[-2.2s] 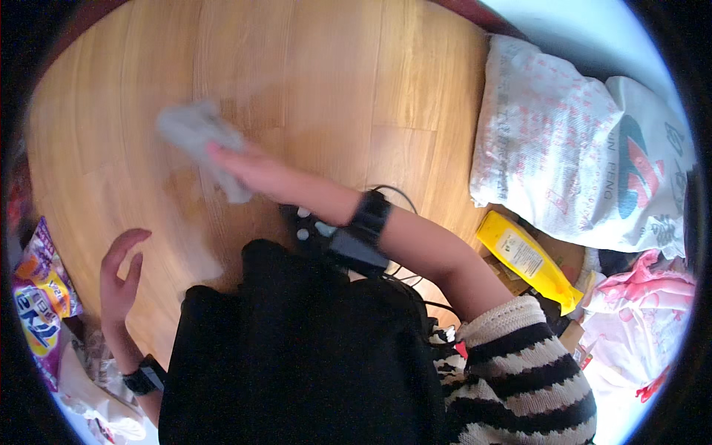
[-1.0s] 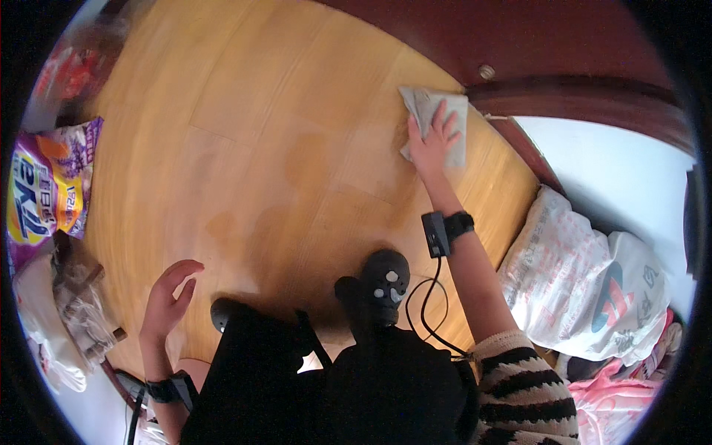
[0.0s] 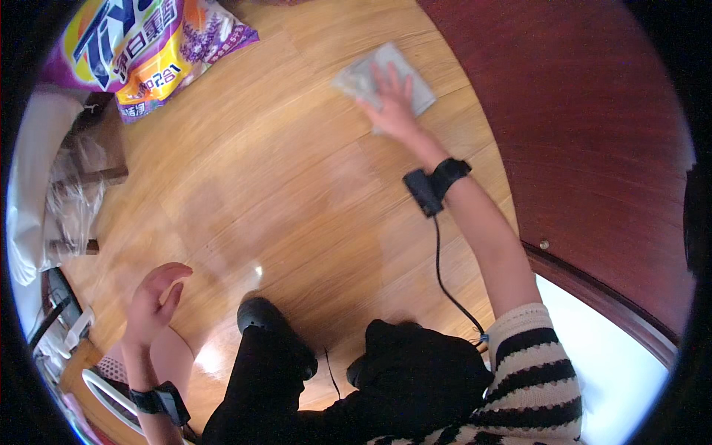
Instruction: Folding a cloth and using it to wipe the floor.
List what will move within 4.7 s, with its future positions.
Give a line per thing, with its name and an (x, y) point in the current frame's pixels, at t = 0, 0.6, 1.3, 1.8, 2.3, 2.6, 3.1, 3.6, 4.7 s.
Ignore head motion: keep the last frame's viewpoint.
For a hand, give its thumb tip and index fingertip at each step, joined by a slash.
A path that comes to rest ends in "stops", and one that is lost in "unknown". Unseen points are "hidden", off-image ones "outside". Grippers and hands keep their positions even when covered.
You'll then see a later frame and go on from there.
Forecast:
grey folded cloth: (385, 85) (329, 236) (484, 225) (581, 241) outside (243, 138) (169, 308) (184, 333) (330, 395)
left hand: (178, 285)/(187, 271) (232, 288)/(242, 277) (263, 342)/(260, 345) (294, 338)/(295, 340) (302, 329)/(303, 329) (308, 333)/(308, 334) (289, 324)/(296, 331) (377, 359)/(392, 353) (455, 377)/(447, 370)
right hand: (355, 102)/(367, 77) (339, 229)/(319, 225) (526, 225)/(502, 208) (598, 253)/(603, 230) outside (235, 105)/(245, 120) (150, 287)/(164, 298) (172, 342)/(180, 332) (349, 386)/(343, 401)

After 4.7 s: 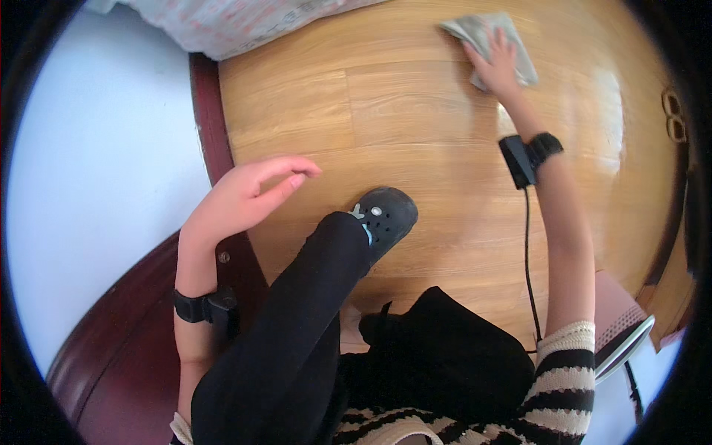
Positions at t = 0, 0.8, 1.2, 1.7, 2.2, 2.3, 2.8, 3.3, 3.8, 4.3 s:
grey folded cloth: (493, 49) (480, 213) (560, 215) (535, 47) (485, 123) (499, 171) (567, 219) (552, 113) (391, 36) (334, 60)
left hand: (288, 177)/(302, 169) (290, 244)/(300, 229) (285, 207)/(297, 194) (244, 239)/(253, 224) (239, 249)/(249, 231) (241, 252)/(251, 234) (225, 245)/(236, 228) (236, 252)/(244, 236) (239, 247)/(248, 231) (256, 261)/(267, 242)
right hand: (458, 44)/(479, 18) (483, 239)/(465, 221) (593, 219)/(576, 199) (514, 41)/(526, 26) (492, 146)/(476, 115) (504, 195)/(489, 167) (594, 228)/(580, 213) (542, 100)/(562, 87) (367, 42)/(374, 7) (323, 78)/(311, 46)

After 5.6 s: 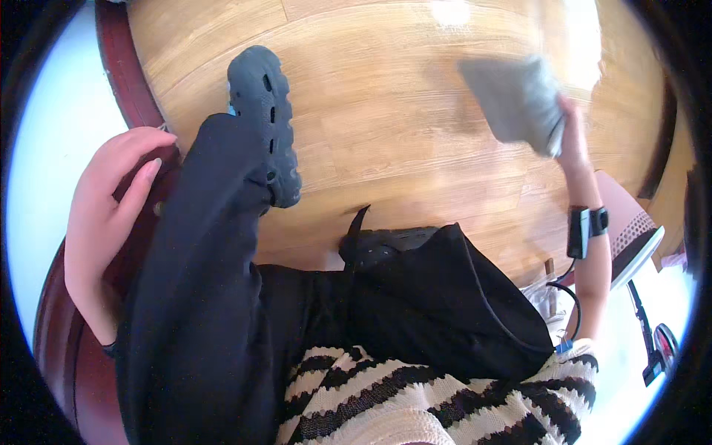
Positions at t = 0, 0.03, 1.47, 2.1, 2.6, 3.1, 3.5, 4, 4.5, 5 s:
grey folded cloth: (515, 100) (526, 89) (477, 160) (523, 68) outside (451, 105) (532, 137) (563, 73) outside (481, 160)
right hand: (558, 101)/(538, 94) (572, 84)/(547, 76) (493, 175)/(485, 161) (568, 70)/(538, 59) outside (461, 124)/(449, 98) (569, 138)/(550, 127) (585, 65)/(580, 71) outside (504, 157)/(490, 145)

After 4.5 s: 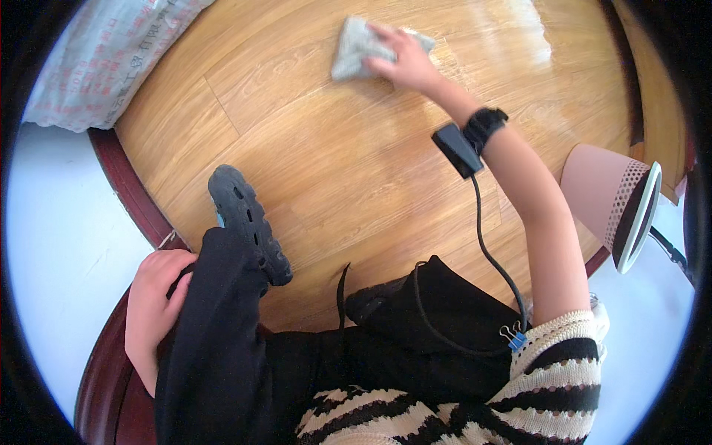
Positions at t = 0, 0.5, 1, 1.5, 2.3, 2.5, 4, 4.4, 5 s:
grey folded cloth: (373, 50) (462, 194) (532, 106) (447, 38) (524, 170) (524, 145) (510, 85) outside (390, 134)
left hand: (186, 274)/(189, 258) (186, 270)/(190, 255) (184, 271)/(190, 255) (185, 274)/(190, 257) (172, 270)/(177, 254) (182, 271)/(188, 258) (172, 268)/(172, 253) stops
right hand: (370, 59)/(376, 37) (481, 183)/(467, 175) (560, 96)/(548, 99) (441, 31)/(445, 27) (551, 164)/(534, 151) (554, 147)/(536, 130) (493, 73)/(524, 79) outside (408, 164)/(375, 134)

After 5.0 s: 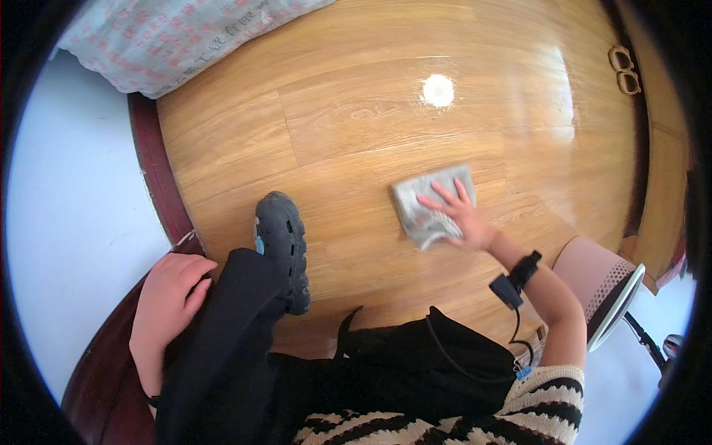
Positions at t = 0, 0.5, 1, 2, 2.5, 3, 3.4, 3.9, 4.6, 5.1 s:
grey folded cloth: (433, 204) (515, 194) (432, 46) (348, 153) (360, 257) (481, 253) (500, 252) (501, 260) (482, 322) (414, 383)
left hand: (206, 279)/(209, 264) (201, 277)/(205, 261) (217, 283)/(220, 270) (206, 273)/(211, 259) (207, 274)/(213, 257) (206, 283)/(211, 265) (199, 272)/(203, 254) (234, 215)/(244, 202) (380, 172)/(363, 156) (368, 161)/(360, 150)
right hand: (440, 233)/(421, 201) (540, 194)/(524, 179) (407, 37)/(431, 24) (356, 176)/(333, 157) (366, 282)/(342, 262) (487, 282)/(467, 264) (524, 256)/(512, 243) (515, 279)/(514, 263) (489, 342)/(491, 328) (421, 404)/(420, 393)

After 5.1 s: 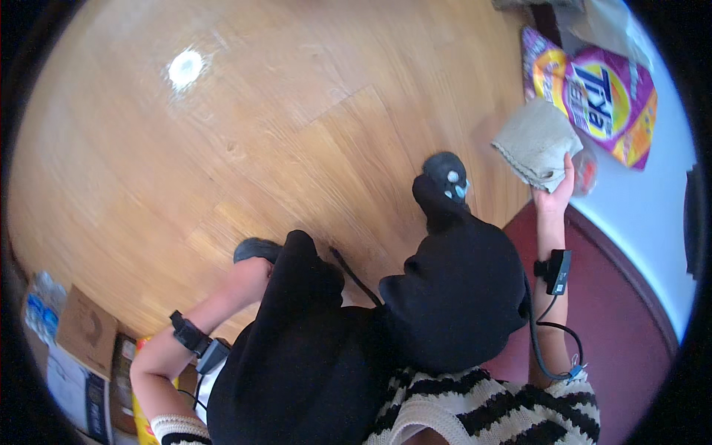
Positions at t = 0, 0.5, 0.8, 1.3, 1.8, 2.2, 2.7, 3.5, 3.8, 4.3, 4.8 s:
grey folded cloth: (537, 142) (485, 249) (459, 201) (449, 126) (504, 146) (484, 117) (381, 102) (514, 87) (475, 46) (388, 19) (423, 77)
left hand: (278, 276)/(273, 280) (265, 266)/(259, 266) (261, 261)/(256, 261) (263, 262)/(258, 263) (265, 264)/(259, 267) (264, 267)/(257, 270) (264, 262)/(256, 267) (267, 270)/(259, 276) (267, 270)/(259, 278) (269, 266)/(259, 283) (270, 258)/(258, 277)
right hand: (567, 151)/(555, 136) (504, 246)/(498, 237) (468, 189)/(464, 188) (471, 123)/(455, 110) (506, 143)/(511, 143) (477, 111)/(496, 120) (375, 124)/(388, 85) (536, 90)/(521, 75) (480, 37)/(480, 33) (380, 27)/outside (465, 72)/(433, 58)

